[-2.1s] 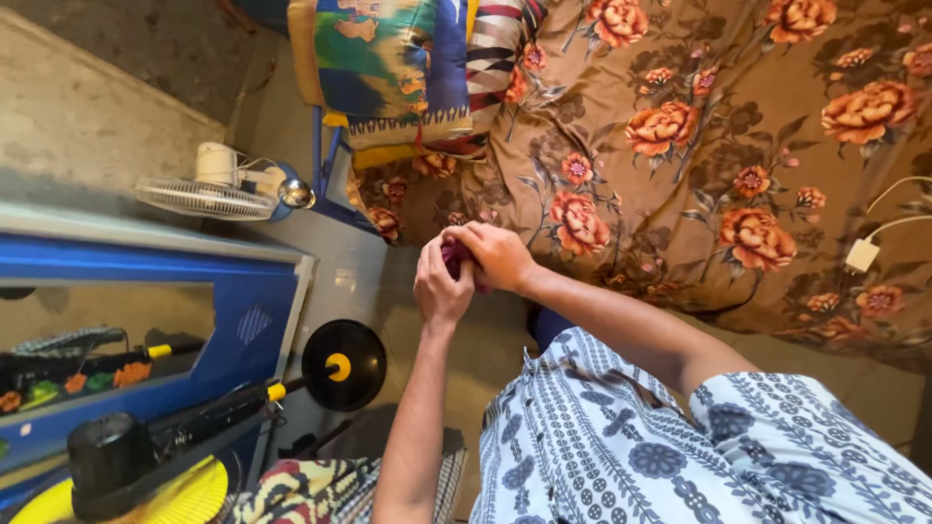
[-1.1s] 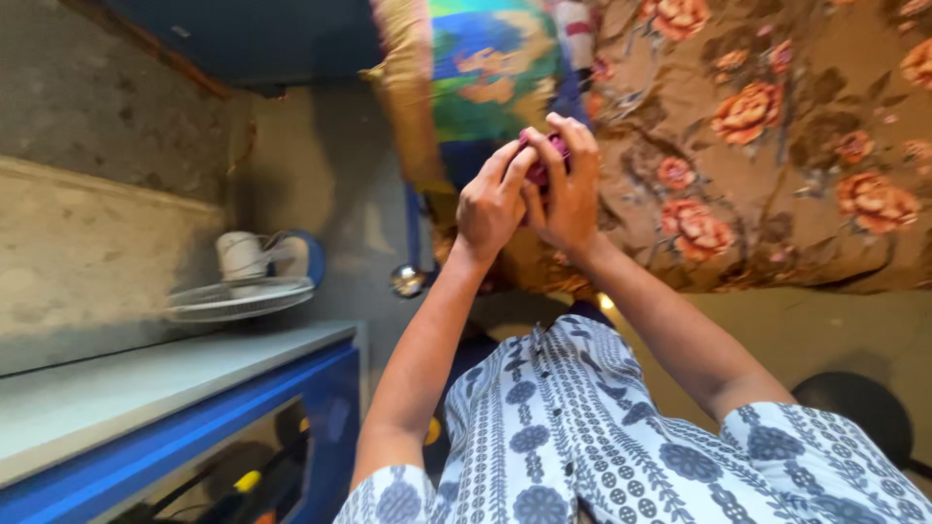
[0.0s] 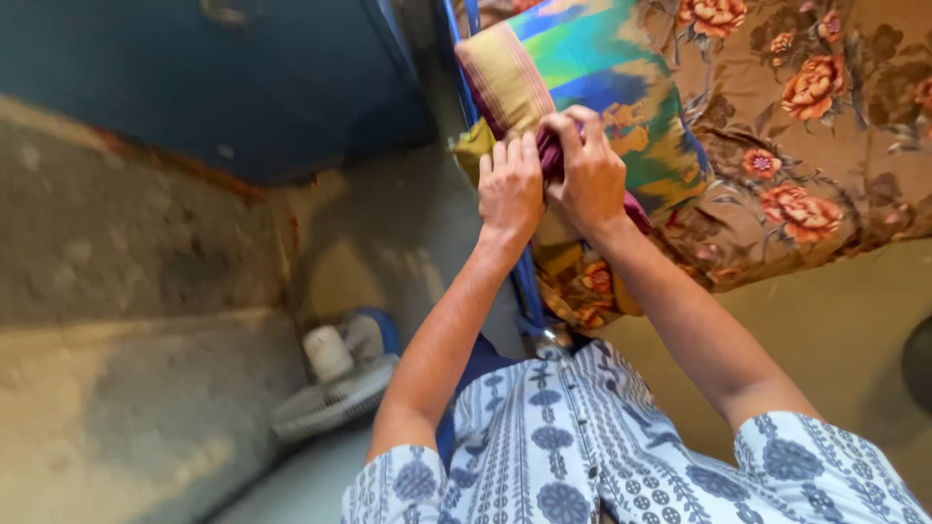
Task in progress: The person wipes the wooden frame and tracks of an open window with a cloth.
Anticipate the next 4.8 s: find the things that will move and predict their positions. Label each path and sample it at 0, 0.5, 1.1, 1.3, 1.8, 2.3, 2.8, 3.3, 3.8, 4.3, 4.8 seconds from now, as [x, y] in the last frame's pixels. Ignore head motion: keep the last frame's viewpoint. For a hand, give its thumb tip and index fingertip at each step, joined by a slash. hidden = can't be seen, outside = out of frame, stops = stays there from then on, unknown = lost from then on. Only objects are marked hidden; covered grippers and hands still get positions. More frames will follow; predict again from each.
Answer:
maroon cloth: [550, 156] [541, 140] [538, 118] [540, 93] [535, 23] outside outside outside outside outside outside
left hand: [531, 166]/[527, 133] [524, 156]/[524, 130] [517, 129]/[530, 64] [518, 107]/[526, 40] [514, 30]/outside outside outside outside outside outside outside
right hand: [544, 162]/[549, 123] [537, 150]/[537, 106] [532, 126]/[540, 78] [538, 107]/[542, 54] [526, 21]/outside outside outside outside outside outside outside

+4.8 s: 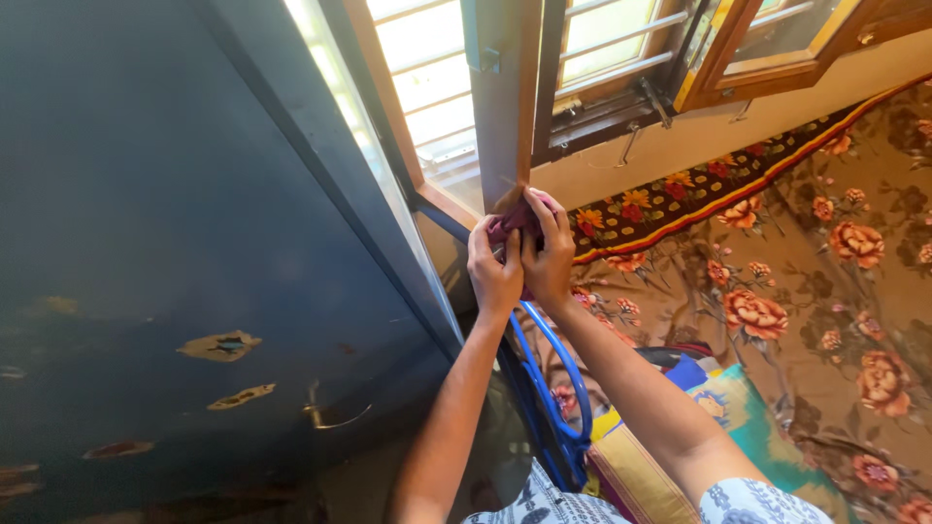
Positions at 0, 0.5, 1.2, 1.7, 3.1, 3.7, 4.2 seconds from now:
maroon cloth: [514, 224] [517, 215] [512, 189] [512, 197] [519, 194] [519, 194] [507, 189]
wooden-framed glass window shutter: [457, 109] [453, 112] [467, 143] [467, 147] [471, 150] [477, 150] [461, 151]
left hand: [514, 230]/[495, 216] [513, 222]/[496, 207] [507, 189]/[494, 176] [506, 200]/[483, 180] [508, 205]/[491, 189] [503, 185]/[493, 180] [490, 180]/[491, 165]
right hand: [525, 230]/[531, 191] [526, 226]/[528, 190] [519, 197]/[534, 157] [524, 204]/[533, 170] [517, 182]/[534, 159] [531, 197]/[539, 174] [509, 220]/[526, 166]

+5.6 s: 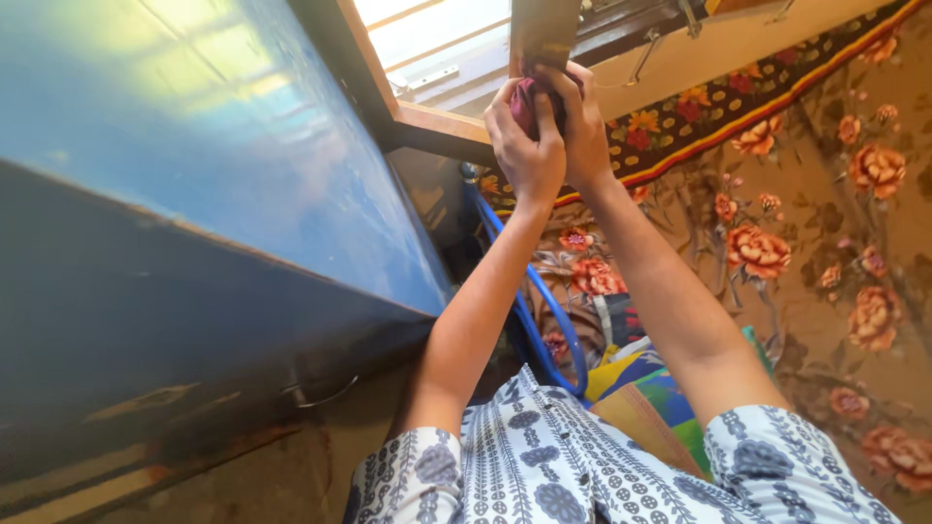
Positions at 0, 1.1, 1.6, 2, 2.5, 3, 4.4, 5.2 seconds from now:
maroon cloth: [533, 105] [504, 151] [518, 167] [525, 141] [530, 153] [539, 156] [535, 124] [534, 137]
wooden-framed glass window shutter: [466, 65] [457, 74] [462, 89] [467, 90] [457, 90] [456, 83] [451, 52] [446, 6]
left hand: [541, 91]/[516, 78] [501, 138]/[491, 141] [521, 159]/[505, 150] [524, 133]/[514, 125] [530, 147]/[518, 135] [535, 154]/[527, 139] [537, 149]/[523, 112] [532, 151]/[525, 120]
right hand: [534, 105]/[543, 68] [506, 165]/[511, 137] [520, 182]/[529, 152] [529, 152]/[539, 122] [525, 169]/[545, 134] [532, 164]/[545, 138] [537, 145]/[534, 124] [533, 153]/[533, 128]

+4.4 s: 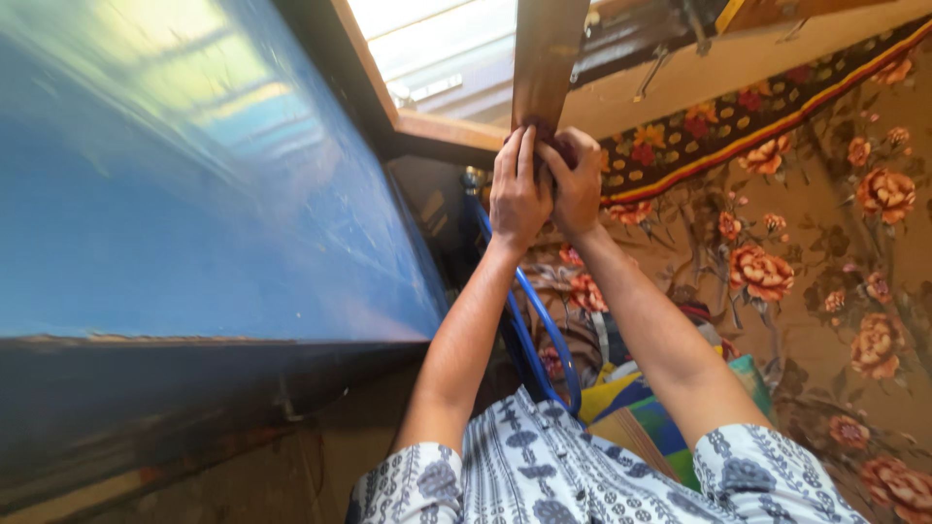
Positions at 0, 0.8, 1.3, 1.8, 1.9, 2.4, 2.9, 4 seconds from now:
maroon cloth: [542, 143] [540, 155] [535, 140] [546, 117] [546, 128] [515, 130] [489, 130] [470, 134]
wooden-framed glass window shutter: [460, 70] [456, 25] [457, 33] [468, 39] [471, 38] [469, 62] [474, 79] [448, 91]
left hand: [543, 167]/[530, 131] [537, 169]/[532, 139] [528, 145]/[519, 117] [539, 127]/[529, 98] [537, 139]/[526, 111] [513, 147]/[502, 129] [480, 155]/[475, 129] [460, 152]/[461, 138]
right hand: [543, 163]/[540, 143] [538, 171]/[539, 147] [535, 150]/[535, 125] [544, 127]/[545, 101] [541, 139]/[543, 117] [523, 154]/[525, 132] [496, 169]/[481, 137] [470, 167]/[466, 141]

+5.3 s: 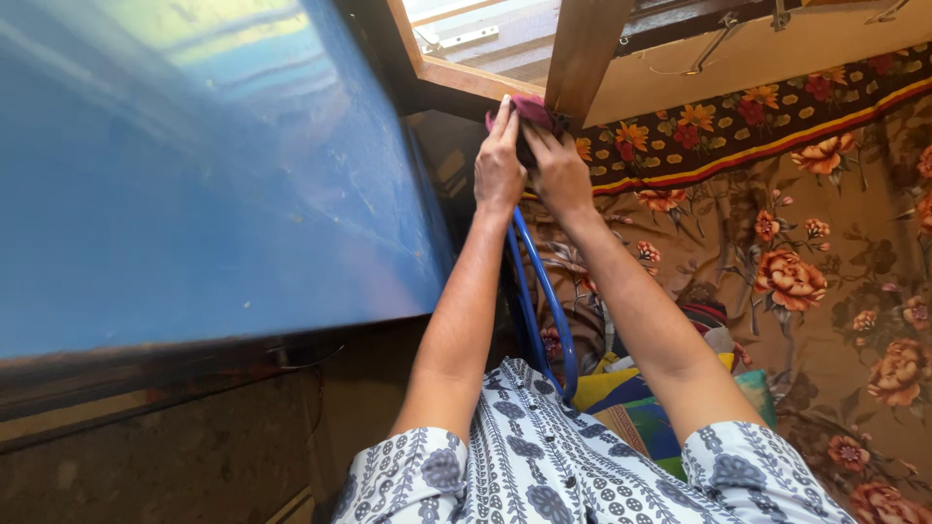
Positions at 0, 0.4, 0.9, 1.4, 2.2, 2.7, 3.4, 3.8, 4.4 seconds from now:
maroon cloth: [526, 122] [569, 173] [578, 124] [567, 130] [592, 109] [594, 97] [586, 145] [585, 168] [547, 188]
wooden-framed glass window shutter: [498, 52] [492, 58] [491, 62] [492, 54] outside outside [490, 6] [505, 53] [498, 75]
left hand: [506, 149]/[514, 105] [538, 202]/[550, 174] [543, 133]/[548, 111] [560, 135]/[555, 116] [584, 111]/[579, 92] [585, 98]/[569, 83] [579, 154]/[571, 136] [573, 179]/[562, 164] [532, 204]/[523, 184]
right hand: [540, 161]/[530, 120] [562, 204]/[567, 165] [581, 151]/[590, 119] [573, 142]/[589, 104] [598, 115]/[609, 80] [594, 108]/[610, 79] [580, 153]/[592, 121] [579, 174]/[595, 140] [531, 194]/[566, 168]

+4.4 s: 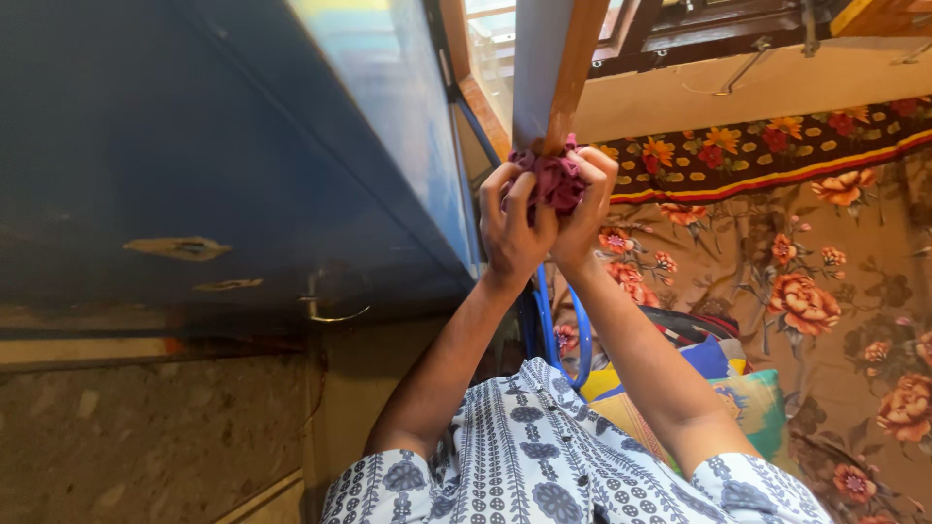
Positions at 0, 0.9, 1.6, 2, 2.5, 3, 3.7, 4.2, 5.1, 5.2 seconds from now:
maroon cloth: [553, 176] [525, 155] [562, 129] [597, 116] [628, 86] [643, 70] [630, 88] [623, 70] [622, 103] [617, 115]
wooden-framed glass window shutter: [518, 76] [488, 63] [510, 47] [533, 40] [539, 39] [534, 27] [555, 13] [556, 13] [553, 31] [556, 34]
left hand: [538, 191]/[530, 169] [514, 163]/[501, 146] [549, 133]/[544, 117] [578, 122]/[577, 92] [598, 94]/[597, 61] [619, 76]/[617, 44] [605, 85]/[599, 62] [595, 79]/[586, 52] [631, 124]/[627, 94] [636, 137]/[631, 103]
right hand: [538, 182]/[572, 158] [513, 160]/[544, 140] [543, 129]/[581, 109] [582, 117]/[617, 101] [601, 86]/[645, 73] [623, 67]/[663, 52] [613, 97]/[654, 79] [602, 74]/[669, 27] [633, 99]/[650, 60] [624, 113]/[645, 77]

